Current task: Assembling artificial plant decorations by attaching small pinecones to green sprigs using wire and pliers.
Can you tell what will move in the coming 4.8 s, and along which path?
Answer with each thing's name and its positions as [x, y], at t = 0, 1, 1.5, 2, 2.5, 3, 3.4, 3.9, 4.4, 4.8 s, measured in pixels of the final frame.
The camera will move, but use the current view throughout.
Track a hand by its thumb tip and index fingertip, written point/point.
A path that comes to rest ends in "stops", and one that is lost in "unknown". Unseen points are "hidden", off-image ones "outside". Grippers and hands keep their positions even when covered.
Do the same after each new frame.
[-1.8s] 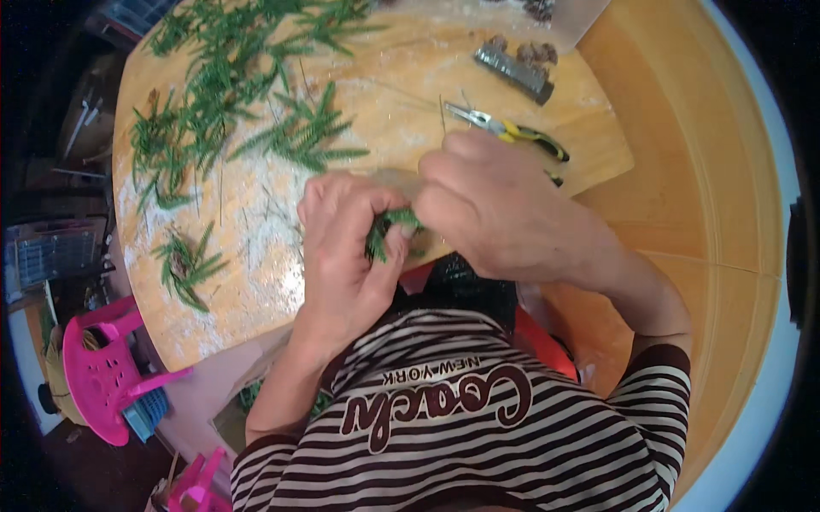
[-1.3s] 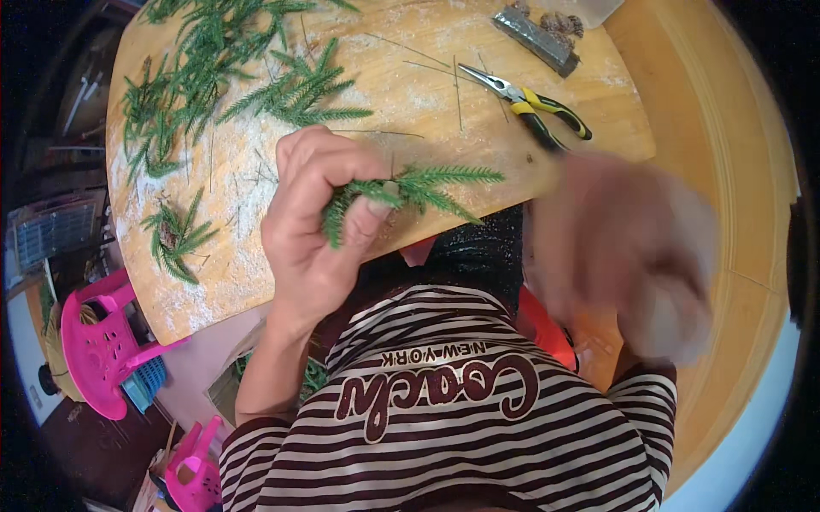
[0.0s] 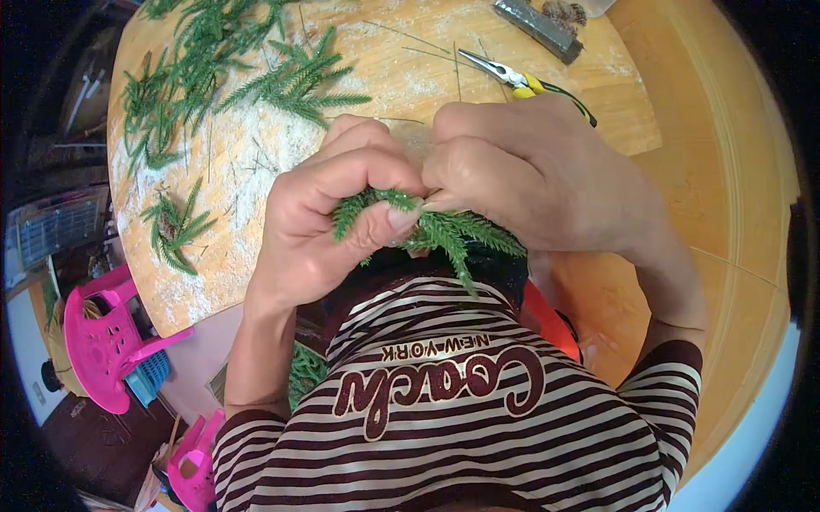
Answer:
green sprig with attached pinecone: [420, 223] [423, 228] [392, 181] [385, 186] [373, 190] [367, 210] [368, 210] [369, 215] [376, 208] [379, 204]
yellow and black needle-nose pliers: [523, 83] [523, 83] [527, 85] [524, 84] [538, 74] [488, 184] [485, 184] [485, 187] [484, 185] [487, 181]
left hand: [420, 220]/[414, 197] [424, 230]/[417, 210] [380, 172]/[373, 155] [362, 155]/[368, 140] [353, 162]/[359, 150] [348, 178]/[354, 164] [344, 190]/[350, 166] [348, 186]/[355, 168] [351, 173]/[360, 164] [357, 167]/[365, 158]
right hand: [444, 198]/[452, 179] [463, 214]/[480, 196] [565, 120]/[571, 107] [570, 139]/[572, 108] [576, 125]/[568, 98] [533, 249]/[516, 226] [529, 248]/[513, 227] [527, 251]/[515, 231] [528, 241]/[515, 228] [535, 237]/[516, 224]

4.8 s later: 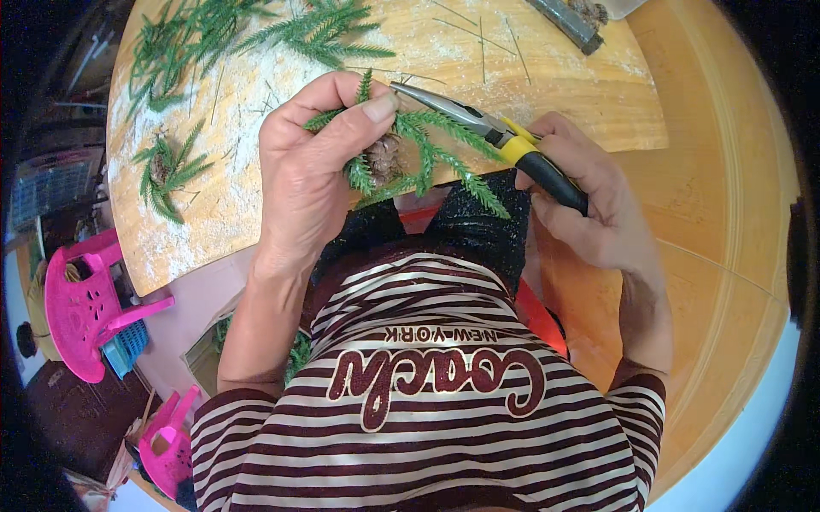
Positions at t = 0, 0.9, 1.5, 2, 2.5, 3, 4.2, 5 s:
green sprig with attached pinecone: [401, 143] [406, 129] [418, 121] [423, 118] [423, 120] [422, 125] [435, 120] [414, 125]
yellow and black needle-nose pliers: [509, 142] [514, 127] [534, 133] [549, 124] [533, 134] [552, 139] [543, 147] [530, 131]
left hand: [384, 100]/[392, 95] [389, 87]/[395, 87] [400, 81]/[404, 76] [407, 85]/[414, 73] [408, 78]/[411, 66] [400, 90]/[404, 78] [414, 100]/[407, 70] [390, 83]/[405, 67]
right hand: [551, 206]/[534, 189] [540, 193]/[537, 161] [572, 197]/[565, 170] [578, 184]/[570, 166] [555, 205]/[556, 175] [571, 219]/[562, 181] [571, 210]/[569, 190] [560, 197]/[533, 160]

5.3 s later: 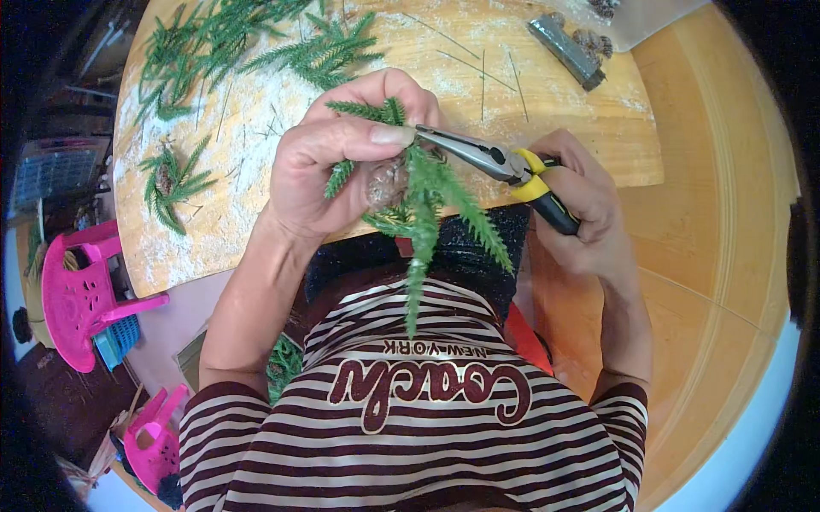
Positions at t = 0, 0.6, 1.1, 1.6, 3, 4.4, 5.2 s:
green sprig with attached pinecone: [410, 174] [427, 155] [400, 114] [402, 121] hidden [409, 124] [330, 79]
yellow and black needle-nose pliers: [523, 173] [530, 164] [526, 180] [515, 179] [511, 178] [494, 175] [567, 102]
left hand: [395, 129]/[412, 124] [409, 132]/[410, 107] [390, 125]/[386, 109] [387, 134]/[390, 121] unknown
right hand: [545, 218]/[525, 195] [545, 219]/[536, 195] [539, 263]/[526, 218] [535, 262]/[514, 216] [531, 234]/[526, 223] [521, 249]/[509, 220] [578, 131]/[592, 118]

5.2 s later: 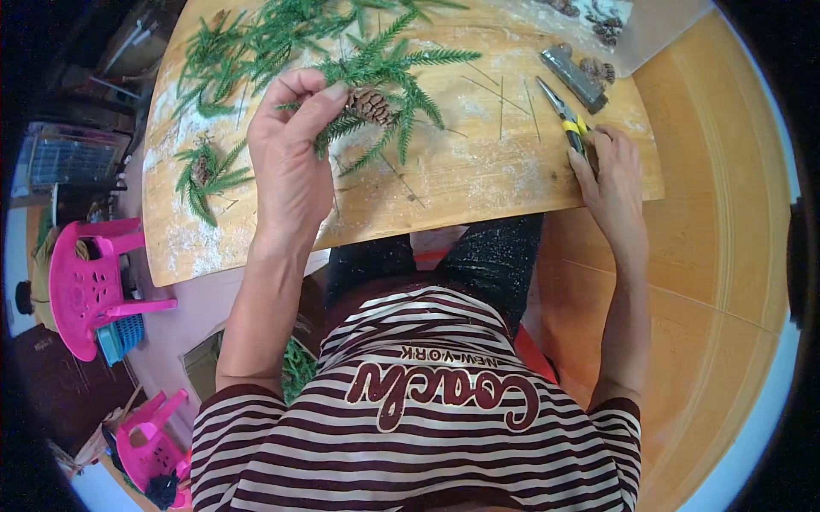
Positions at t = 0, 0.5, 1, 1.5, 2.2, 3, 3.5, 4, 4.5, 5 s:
green sprig with attached pinecone: [375, 93] [428, 136] [427, 143] [384, 123] [360, 132] [374, 134] [372, 140] [378, 138] [380, 138] [327, 150]
left hand: [335, 90]/[321, 80] [398, 129]/[393, 102] [397, 139]/[403, 120] [336, 118]/[344, 98] [302, 133]/[309, 115] [316, 133]/[320, 117] [312, 137]/[322, 115] [313, 133]/[321, 113] [331, 133]/[340, 115] [281, 153]/[288, 135]
right hand: [582, 150]/[594, 138] [462, 142]/[466, 102] [463, 110]/[451, 120] [586, 120]/[569, 125] [615, 104]/[617, 102] [622, 100]/[630, 109] [607, 105]/[613, 123] [611, 127]/[617, 141] [615, 127]/[625, 135] [642, 157]/[643, 168]

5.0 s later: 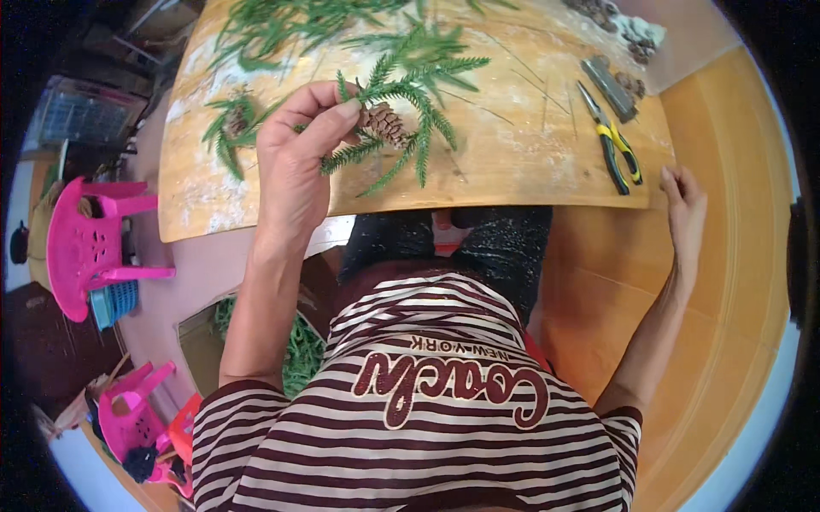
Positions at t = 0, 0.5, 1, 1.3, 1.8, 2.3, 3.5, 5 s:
green sprig with attached pinecone: [388, 113] [207, 129] [247, 116] stops
thin piece of wire: hidden hidden hidden [584, 116] [579, 128] [578, 130] [606, 122] [578, 132]
green artificial sprig: hidden hidden hidden hidden hidden outside outside [427, 33]
left hand: [344, 105]/[351, 90] [163, 142]/[175, 125] [175, 126]/[156, 111] [300, 26]/[298, 0] outside outside [397, 15]/outside outside
right hand: [664, 171]/[664, 182] [621, 138]/[615, 140] [594, 139]/[590, 147] [590, 149]/[589, 160] [584, 158]/[583, 159] [583, 157]/[581, 160] [594, 153]/[591, 148] [580, 156]/[592, 153]

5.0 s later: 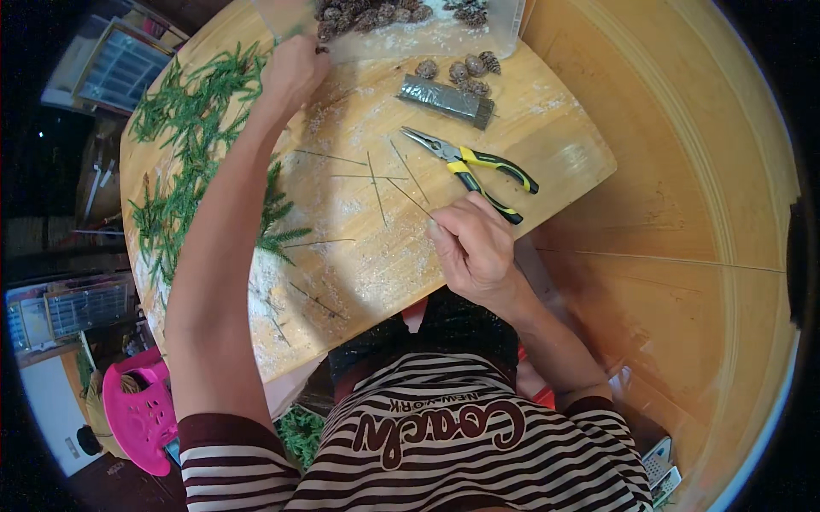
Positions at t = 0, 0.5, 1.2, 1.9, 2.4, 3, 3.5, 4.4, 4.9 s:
thin piece of wire: [414, 202] [351, 211] [346, 240] [355, 249] [366, 245] [388, 260] [413, 278] [434, 319] [437, 316]
small brown pinecone: [320, 50] [331, 207] [345, 248] [358, 254] [376, 257] [387, 270] [415, 287] [423, 308] [422, 303]
left hand: [321, 54]/[312, 49] [340, 229]/[335, 184] [355, 271]/[341, 220] [357, 275]/[365, 235] [359, 255]/[372, 228] [360, 258]/[387, 244] [429, 300]/[432, 274] [431, 325]/[433, 313] [435, 319]/[423, 283]
right hand: [433, 223]/[438, 218] [413, 241]/[402, 233] [404, 274]/[392, 270] [405, 270]/[389, 258] [408, 278]/[395, 269] [439, 280]/[425, 271] [473, 317]/[471, 313] [408, 283]/[414, 292] [424, 262]/[436, 269]

